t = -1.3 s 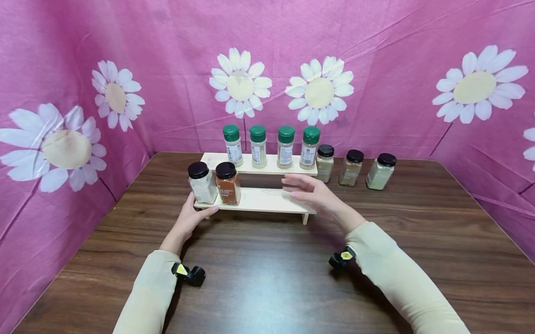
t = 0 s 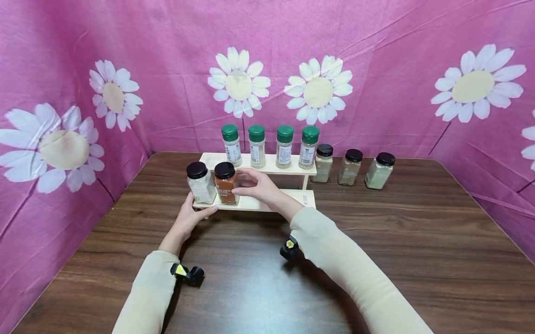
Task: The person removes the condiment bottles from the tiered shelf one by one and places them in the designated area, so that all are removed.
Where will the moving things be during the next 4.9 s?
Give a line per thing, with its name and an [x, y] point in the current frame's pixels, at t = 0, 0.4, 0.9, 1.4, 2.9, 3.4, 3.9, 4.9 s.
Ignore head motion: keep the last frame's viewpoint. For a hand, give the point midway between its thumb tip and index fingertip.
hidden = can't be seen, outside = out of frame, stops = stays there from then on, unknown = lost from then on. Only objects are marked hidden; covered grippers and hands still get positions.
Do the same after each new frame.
black-lidded jar of red spice: [227, 184] [226, 183] [227, 183] [235, 186] [316, 191] [340, 188] [335, 184] [327, 182]
right hand: [238, 180] [230, 182] [230, 181] [238, 183] [324, 189] [350, 187] [345, 182] [336, 179]

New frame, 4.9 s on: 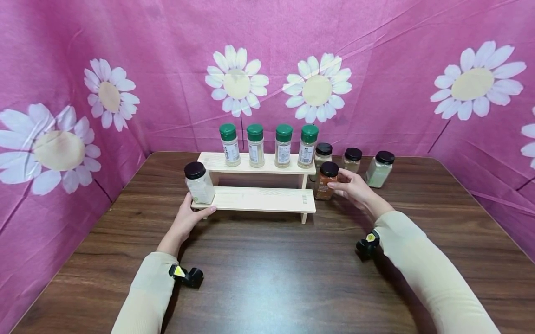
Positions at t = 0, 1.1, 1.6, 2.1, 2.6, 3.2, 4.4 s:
right hand: [335, 178] [335, 177] [337, 177] [349, 181] [358, 188] [345, 196] [271, 192]

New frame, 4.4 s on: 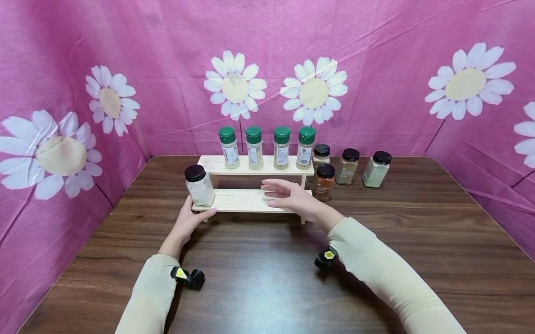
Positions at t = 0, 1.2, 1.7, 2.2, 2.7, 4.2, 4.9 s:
black-lidded jar of white seasoning: [199, 186] [199, 186] [199, 185] [199, 186] [200, 186] [226, 190] [255, 190]
right hand: [270, 193] [218, 188] [212, 184] [202, 186] [202, 185] [229, 189] [261, 190]

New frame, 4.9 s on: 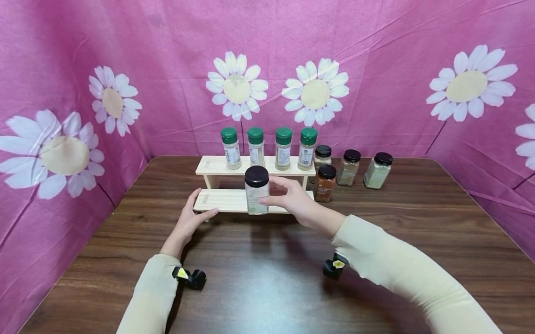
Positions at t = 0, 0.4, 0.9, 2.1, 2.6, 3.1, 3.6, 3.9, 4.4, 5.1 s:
black-lidded jar of white seasoning: [257, 190] [279, 191] [305, 193] [354, 191] [359, 187] [355, 185] [352, 184] stops
right hand: [262, 191] [285, 191] [313, 194] [367, 194] [372, 189] [367, 186] [364, 186] [364, 186] [366, 182] [370, 161]

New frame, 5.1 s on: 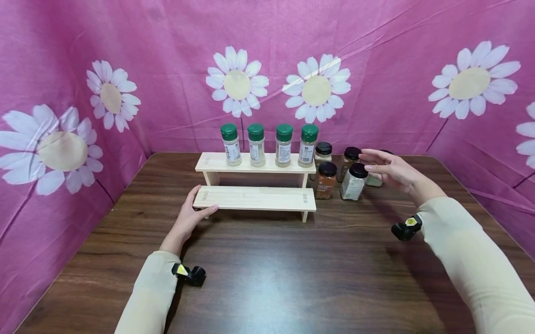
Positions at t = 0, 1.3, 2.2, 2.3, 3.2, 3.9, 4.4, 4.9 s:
green-capped spice shaker bottle: [308, 146] [308, 146] [308, 146] [309, 146] [342, 139] [384, 143] [393, 164] [389, 174]
right hand: [371, 158] [325, 139] [312, 141] [313, 140] [349, 133] [393, 139] [402, 162] unknown

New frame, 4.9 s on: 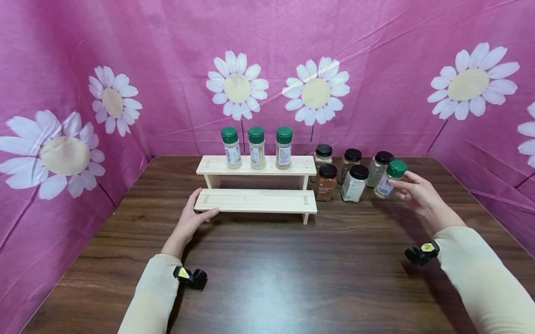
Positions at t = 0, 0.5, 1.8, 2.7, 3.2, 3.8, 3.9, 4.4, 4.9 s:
green-capped spice shaker bottle: [389, 175] [387, 184] stops

